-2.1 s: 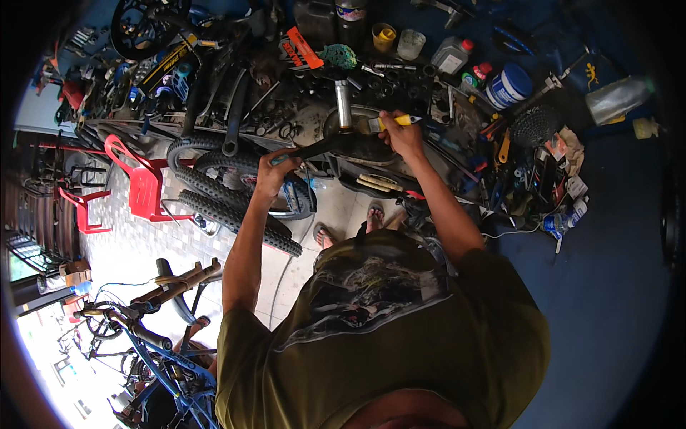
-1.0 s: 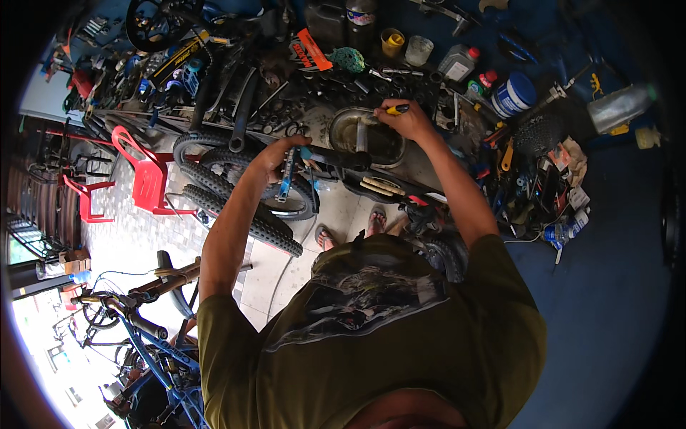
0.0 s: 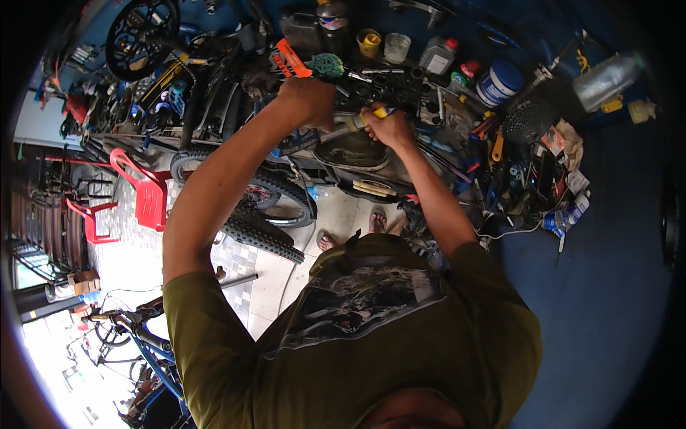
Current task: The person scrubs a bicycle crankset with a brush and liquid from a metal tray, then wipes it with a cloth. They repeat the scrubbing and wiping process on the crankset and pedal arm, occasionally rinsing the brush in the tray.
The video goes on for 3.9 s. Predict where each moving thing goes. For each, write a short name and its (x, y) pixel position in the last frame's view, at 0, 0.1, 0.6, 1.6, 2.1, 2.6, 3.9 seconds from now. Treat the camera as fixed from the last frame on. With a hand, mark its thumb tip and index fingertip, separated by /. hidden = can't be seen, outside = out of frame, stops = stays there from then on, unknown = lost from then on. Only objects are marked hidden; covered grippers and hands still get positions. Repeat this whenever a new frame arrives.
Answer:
black crank arm with silver spindle and blue pedal: (304, 142) (306, 140) (315, 135) (334, 125) (325, 149) (312, 147) (308, 162)
yellow-handled brush: (372, 116) (377, 117) (379, 122) (370, 117) (381, 151) (387, 140) (375, 141)
left hand: (323, 127)/(314, 111) (323, 127)/(317, 109) (320, 130)/(321, 125) (319, 142)/(318, 141) (307, 148)/(312, 139) (318, 133)/(306, 120) (293, 131)/(284, 123)
right hand: (362, 110)/(365, 118) (364, 111)/(368, 121) (365, 120)/(372, 128) (358, 119)/(371, 122) (369, 153)/(372, 142) (369, 131)/(370, 140) (360, 141)/(369, 140)

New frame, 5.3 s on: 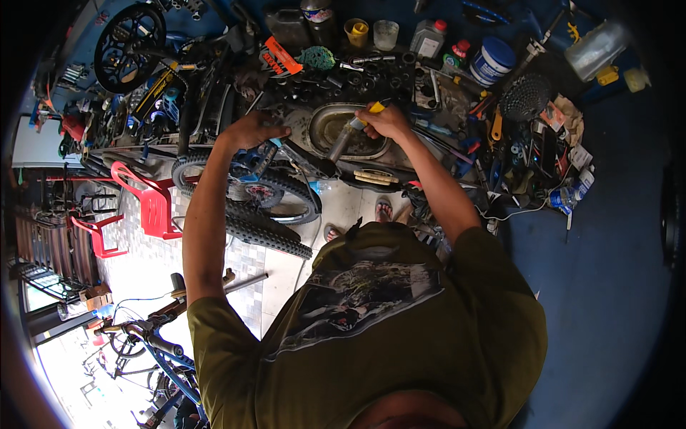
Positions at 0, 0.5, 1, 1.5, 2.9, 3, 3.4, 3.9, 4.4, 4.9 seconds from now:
black crank arm with silver spindle and blue pedal: (309, 160) (314, 157) (304, 167) (302, 168) (310, 173) (310, 172) (308, 175) (308, 173) (316, 174) (318, 169)
yellow-handled brush: (371, 112) (387, 119) (381, 112) (359, 112) (381, 119) (374, 117) (369, 119) (370, 123) (369, 124) (386, 140)
left hand: (291, 136)/(271, 125) (268, 140)/(277, 157) (283, 192)/(295, 201) (293, 199)/(311, 199) (302, 218)/(318, 211) (302, 218)/(318, 211) (310, 220)/(322, 213) (312, 220)/(324, 211) (307, 200)/(340, 214) (313, 191)/(339, 207)
right hand: (355, 111)/(364, 118) (373, 125)/(374, 120) (365, 105)/(365, 117) (342, 108)/(348, 118) (364, 117)/(372, 119) (358, 110)/(362, 118) (355, 114)/(360, 125) (352, 119)/(358, 126) (354, 122)/(363, 123) (375, 139)/(380, 131)

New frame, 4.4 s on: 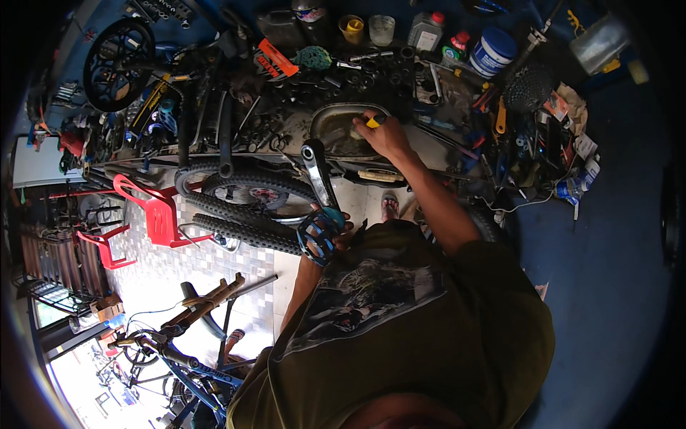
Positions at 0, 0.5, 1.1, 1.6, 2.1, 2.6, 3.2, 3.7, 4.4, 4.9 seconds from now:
black crank arm with silver spindle and blue pedal: (319, 177) (322, 172) (325, 164) (330, 161) (334, 159) (331, 160) (338, 160) (342, 161) (332, 153) (336, 150)
yellow-handled brush: (371, 123) (389, 138) (357, 150) (350, 147) (343, 104) (355, 137) (395, 133) (355, 107) (389, 141) (396, 144)
left hand: (313, 203)/(347, 216) (318, 195)/(345, 210) (319, 180)/(343, 190) (322, 176)/(346, 186) (321, 177)/(350, 191) (323, 178)/(349, 190) (327, 182)/(334, 169) (333, 183)/(348, 172) (329, 177)/(326, 197) (333, 173)/(324, 193)
right hand: (355, 122)/(364, 122) (378, 138)/(383, 130) (340, 142)/(344, 145) (336, 145)/(343, 142) (331, 106)/(341, 111) (339, 132)/(349, 135) (377, 136)/(381, 126) (344, 121)/(344, 109) (378, 143)/(385, 136) (382, 146)/(384, 139)

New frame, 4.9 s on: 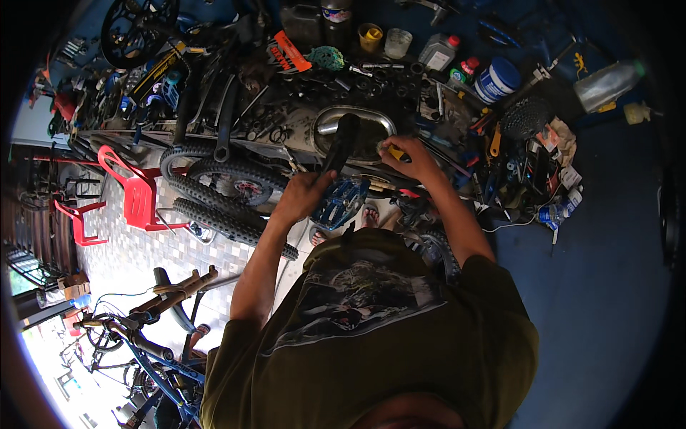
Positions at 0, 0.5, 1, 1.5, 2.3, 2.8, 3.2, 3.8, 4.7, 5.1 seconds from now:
black crank arm with silver spindle and blue pedal: (339, 150) (339, 155) (343, 158) (323, 147) (337, 151) (328, 148) (315, 145) (304, 145) stops
yellow-handled brush: (396, 153) (378, 137) (388, 128) (388, 149) (383, 107) (397, 125) (390, 148) (381, 137) (367, 140) (363, 135)
left hand: (334, 172)/(320, 192) (335, 174)/(322, 188) (340, 179)/(325, 189) (310, 159)/(307, 180) (332, 171)/(317, 185) (323, 173)/(319, 187) (285, 175)/(317, 185) (279, 172)/(307, 178) (286, 173)/(309, 170) (281, 176)/(305, 168)
right hand: (382, 153)/(384, 146) (364, 136)/(366, 130) (391, 114)/(383, 124) (380, 151)/(383, 139) (373, 99)/(372, 112) (405, 120)/(393, 119) (376, 145)/(380, 138) (369, 126)/(366, 132) (359, 135)/(365, 134) (353, 134)/(358, 129)

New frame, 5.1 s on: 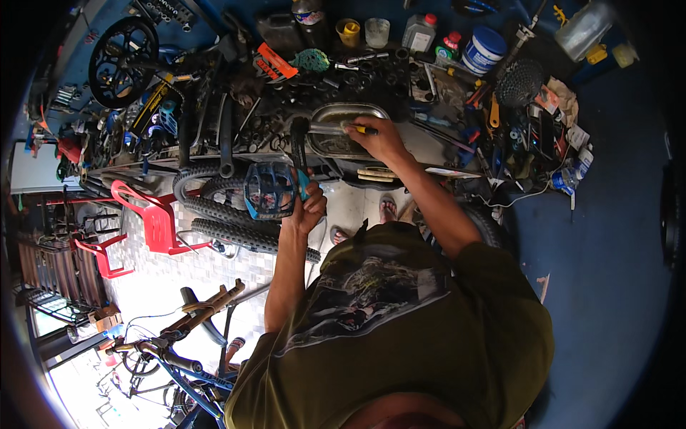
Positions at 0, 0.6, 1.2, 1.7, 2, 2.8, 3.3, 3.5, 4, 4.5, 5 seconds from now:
black crank arm with silver spindle and blue pedal: (299, 151) (300, 151) (301, 150) (302, 151) (303, 151) (347, 167) (337, 175) (338, 173) (337, 173) stops
yellow-handled brush: (359, 129) (365, 124) (371, 119) (375, 120) (375, 121) (391, 129) (376, 105) (350, 101) (361, 100) (364, 100) (359, 115)
left hand: (285, 182)/(307, 170) (286, 187)/(310, 171) (287, 188)/(311, 171) (291, 178)/(311, 173) (291, 178)/(314, 174) (335, 192)/(328, 186) (331, 189)/(316, 185) (328, 188)/(313, 183) (328, 187)/(315, 183) (321, 184)/(318, 187) (325, 186)/(321, 186)
right hand: (349, 130)/(353, 124) (351, 129)/(358, 123) (365, 111)/(364, 119) (362, 115)/(365, 122) (361, 118)/(364, 124) (378, 136)/(385, 125) (365, 117)/(369, 109) (341, 111)/(349, 109) (349, 110)/(357, 109) (353, 113)/(361, 110) (362, 119)/(354, 109)

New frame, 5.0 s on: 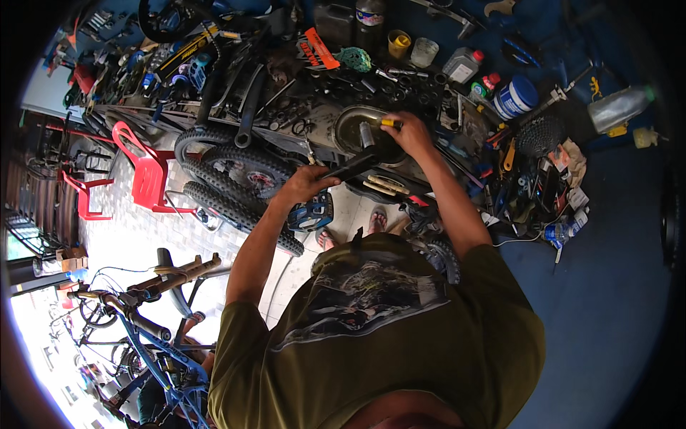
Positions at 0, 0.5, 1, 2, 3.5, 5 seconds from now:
black crank arm with silver spindle and blue pedal: (352, 167) (360, 169) (320, 207) (318, 348) (307, 350) (298, 359)
yellow-handled brush: (388, 123) (398, 159) (398, 159) (398, 159) hidden hidden
air blow gun with black hose: (311, 152) (311, 152) (308, 147) (301, 135) (295, 351) (289, 359)
left hand: (337, 182)/(331, 181) (348, 188)/(348, 192) (314, 234)/(299, 229) (325, 347)/(329, 355) (308, 350)/(320, 350) (305, 354)/(308, 360)
right hand: (387, 128)/(383, 117) (419, 151)/(408, 133) (343, 205)/(343, 198) (288, 138)/(291, 141) (296, 351)/(295, 342) (290, 360)/(290, 351)

